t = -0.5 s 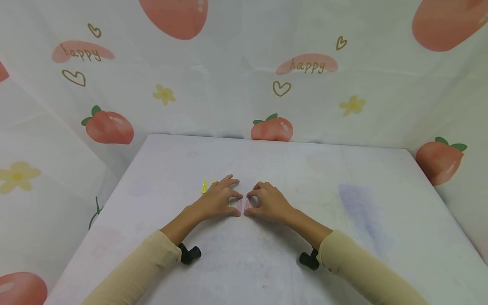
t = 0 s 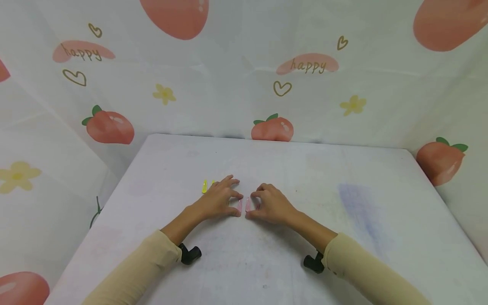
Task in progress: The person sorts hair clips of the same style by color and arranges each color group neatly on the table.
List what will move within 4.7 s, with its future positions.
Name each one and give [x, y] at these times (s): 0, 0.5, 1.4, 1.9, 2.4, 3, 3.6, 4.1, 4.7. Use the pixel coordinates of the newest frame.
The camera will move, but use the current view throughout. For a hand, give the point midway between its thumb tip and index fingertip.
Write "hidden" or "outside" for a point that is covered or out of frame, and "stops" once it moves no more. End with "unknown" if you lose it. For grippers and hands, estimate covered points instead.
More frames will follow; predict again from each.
pink hair clip: hidden hidden hidden hidden [276, 218] [276, 217] [273, 213] [266, 204] [266, 205]
right hand: [246, 208] [252, 214] [252, 206] [269, 212] [280, 221] [276, 221] [270, 214] [263, 207] [263, 206]

